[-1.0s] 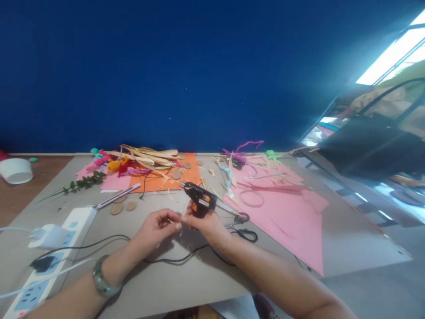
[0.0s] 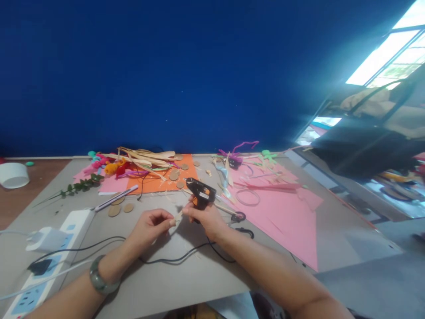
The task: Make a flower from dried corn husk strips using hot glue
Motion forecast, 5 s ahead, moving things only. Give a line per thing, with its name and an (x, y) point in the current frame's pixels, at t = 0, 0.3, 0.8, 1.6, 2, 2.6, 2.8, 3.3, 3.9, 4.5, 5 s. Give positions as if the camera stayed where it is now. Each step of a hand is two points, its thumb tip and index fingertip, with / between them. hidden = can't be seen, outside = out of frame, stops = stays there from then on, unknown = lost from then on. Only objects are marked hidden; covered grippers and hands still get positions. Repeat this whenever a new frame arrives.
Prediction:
black hot glue gun: (202, 192) (202, 191) (202, 191) (205, 190) (195, 199) (196, 199) (198, 197) (195, 199) (200, 194) (194, 200) (201, 194)
right hand: (184, 209)/(190, 201) (185, 208)/(190, 200) (185, 208)/(191, 201) (187, 205)/(193, 199) (176, 220)/(179, 216) (177, 219)/(183, 212) (179, 216)/(186, 207) (177, 219)/(182, 213) (181, 212)/(188, 205) (176, 220)/(182, 213) (182, 212)/(189, 204)

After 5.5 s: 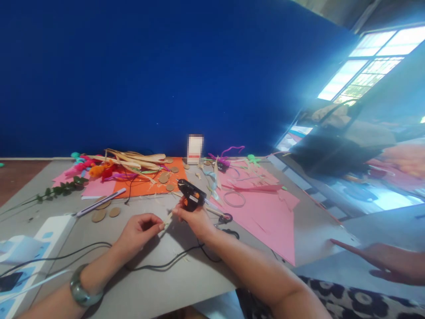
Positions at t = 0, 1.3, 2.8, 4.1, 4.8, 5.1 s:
black hot glue gun: (193, 193) (186, 201) (186, 201) (189, 199) (195, 194) (186, 200)
right hand: (174, 209)/(181, 203) (167, 219)/(173, 213) (167, 219)/(174, 213) (169, 216)/(175, 209) (175, 207)/(180, 206) (167, 220)/(172, 213)

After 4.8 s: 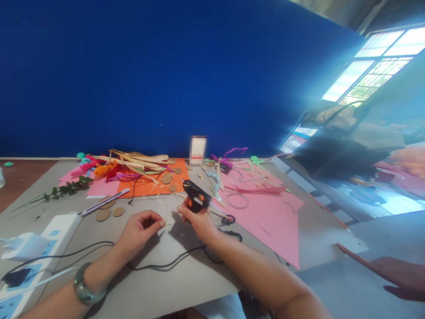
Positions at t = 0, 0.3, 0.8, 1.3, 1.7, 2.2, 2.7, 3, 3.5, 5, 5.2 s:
black hot glue gun: (198, 195) (190, 201) (189, 203) (192, 199) (194, 197) (197, 194) (178, 202) (184, 220) (178, 233) stops
small folded corn husk strip: (166, 226) (168, 220) (169, 224) (169, 222) (169, 220) (159, 222) (155, 201) (153, 199) (155, 201) (163, 217) (164, 217)
left hand: (166, 222)/(161, 225) (168, 225)/(165, 227) (169, 228)/(166, 230) (169, 227)/(164, 229) (167, 224)/(164, 227) (161, 214)/(158, 217) (154, 206)/(153, 208) (151, 205)/(151, 206) (153, 206)/(153, 208) (164, 213)/(162, 219) (163, 214)/(163, 220)
right hand: (178, 207)/(183, 207) (171, 221)/(175, 214) (169, 221)/(175, 219) (172, 217)/(178, 212) (175, 213)/(180, 207) (178, 207)/(184, 205) (176, 214)/(179, 213) (197, 224)/(192, 216) (176, 227)/(175, 224) (168, 216)/(169, 217) (166, 215)/(168, 217)

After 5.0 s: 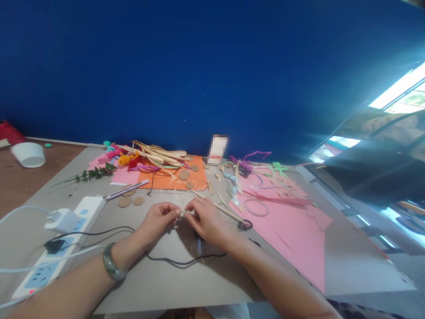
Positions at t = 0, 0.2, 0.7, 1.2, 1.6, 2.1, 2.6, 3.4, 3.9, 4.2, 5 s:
left hand: (184, 210)/(180, 215) (183, 211)/(181, 216) (182, 210)/(180, 214) (185, 211)/(181, 216) (184, 211)/(182, 217) (185, 212)/(184, 217) (188, 216)/(185, 221) (189, 219)/(185, 222) (187, 221)/(183, 223) (185, 219)/(183, 223) (184, 211)/(181, 216)

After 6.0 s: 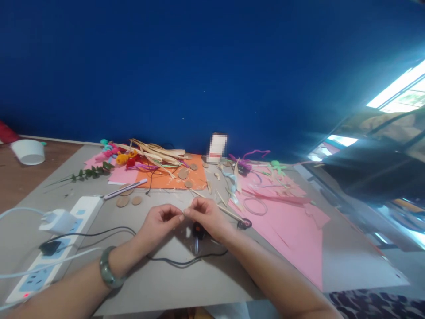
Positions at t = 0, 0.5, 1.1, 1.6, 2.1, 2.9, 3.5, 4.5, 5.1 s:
black hot glue gun: (199, 229) (199, 229) (199, 229) (201, 225) (230, 208) (217, 222) (216, 230) stops
small folded corn husk strip: (184, 214) (184, 213) (186, 211) (182, 199) (183, 200) (186, 215) (186, 217) (187, 217) (187, 214)
left hand: (186, 216)/(182, 219) (186, 216)/(181, 218) (184, 214)/(180, 216) (179, 208)/(176, 210) (179, 209)/(177, 212) (180, 217)/(179, 220) (180, 220)/(182, 224) stops
right hand: (183, 210)/(191, 214) (183, 209)/(191, 214) (188, 206)/(191, 209) (214, 237)/(212, 228) (227, 222)/(227, 220) (217, 231)/(213, 233) (216, 238)/(224, 248) stops

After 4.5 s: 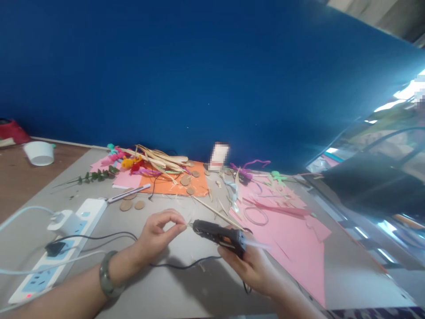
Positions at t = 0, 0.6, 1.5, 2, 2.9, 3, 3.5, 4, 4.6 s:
right hand: (220, 244)/(225, 252) (218, 244)/(224, 253) (218, 242)/(223, 253) (217, 243)/(221, 251) (218, 240)/(219, 248) (218, 240)/(216, 245) (218, 240)/(209, 233) (217, 240)/(211, 238) (216, 240)/(213, 242)

